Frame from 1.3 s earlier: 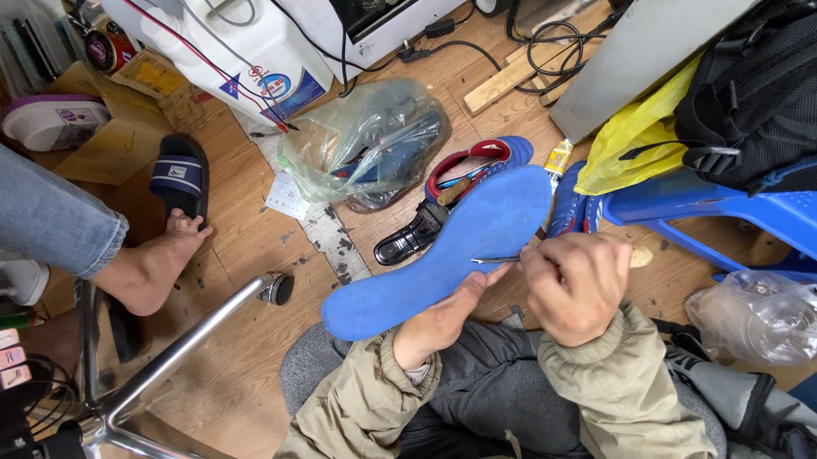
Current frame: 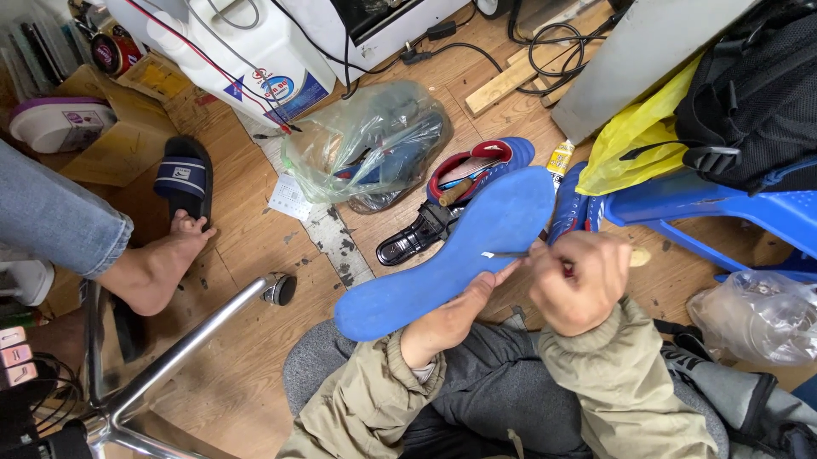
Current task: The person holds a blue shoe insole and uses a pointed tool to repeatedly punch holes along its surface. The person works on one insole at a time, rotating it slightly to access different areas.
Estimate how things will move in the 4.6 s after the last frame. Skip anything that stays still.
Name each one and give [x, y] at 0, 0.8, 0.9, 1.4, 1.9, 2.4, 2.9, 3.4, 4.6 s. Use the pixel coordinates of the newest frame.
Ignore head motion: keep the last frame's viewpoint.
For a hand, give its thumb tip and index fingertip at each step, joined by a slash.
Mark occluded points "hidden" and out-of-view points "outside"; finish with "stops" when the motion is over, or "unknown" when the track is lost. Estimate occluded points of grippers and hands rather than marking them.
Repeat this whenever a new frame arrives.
awl with wooden handle: [554, 256] [560, 261] [548, 267] [545, 267] [545, 267] [544, 268] [549, 261] [546, 265] [543, 273]
left hand: [492, 272]/[527, 250] [515, 277]/[530, 258] [510, 278]/[526, 262] [506, 278]/[526, 262] [499, 274]/[523, 257] [499, 274]/[521, 262] [503, 275]/[528, 261] [497, 275]/[524, 261] [498, 282]/[489, 258]
right hand: [541, 237]/[537, 262] [544, 241]/[539, 264] [531, 248]/[526, 268] [531, 248]/[523, 264] [530, 251]/[521, 259] [529, 255]/[517, 263] [540, 252]/[523, 256] [542, 257]/[517, 261] [533, 264]/[514, 270]

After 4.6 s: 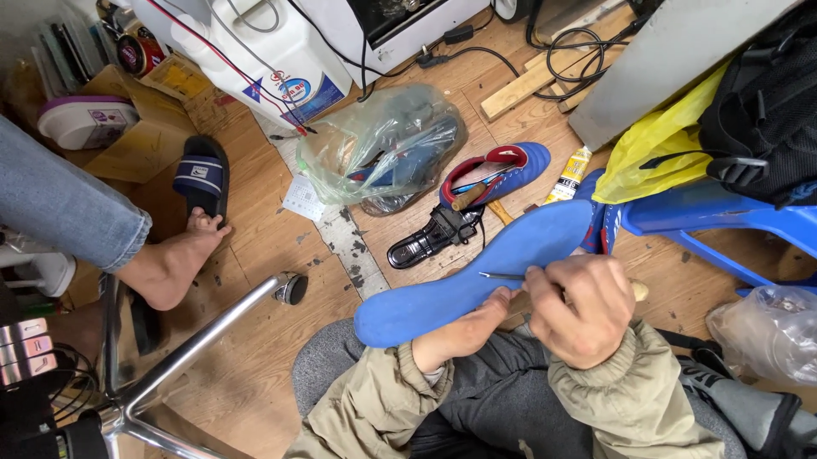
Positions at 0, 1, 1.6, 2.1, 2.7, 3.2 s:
blue shoe insole: [480, 277] [471, 274] [473, 271] [473, 272] [471, 271] [459, 268]
awl with wooden handle: [557, 283] [559, 281] [565, 278] [564, 278] [568, 280] [581, 279]
left hand: [509, 289]/[501, 265] [504, 294]/[514, 269] [509, 289]/[529, 266] [503, 293]/[514, 271] [496, 280]/[529, 269] [503, 298]/[522, 264]
right hand: [547, 274]/[528, 279] [551, 275]/[534, 275] [555, 283]/[534, 279] [553, 286]/[533, 282] [542, 293]/[538, 280] [561, 290]/[549, 271]

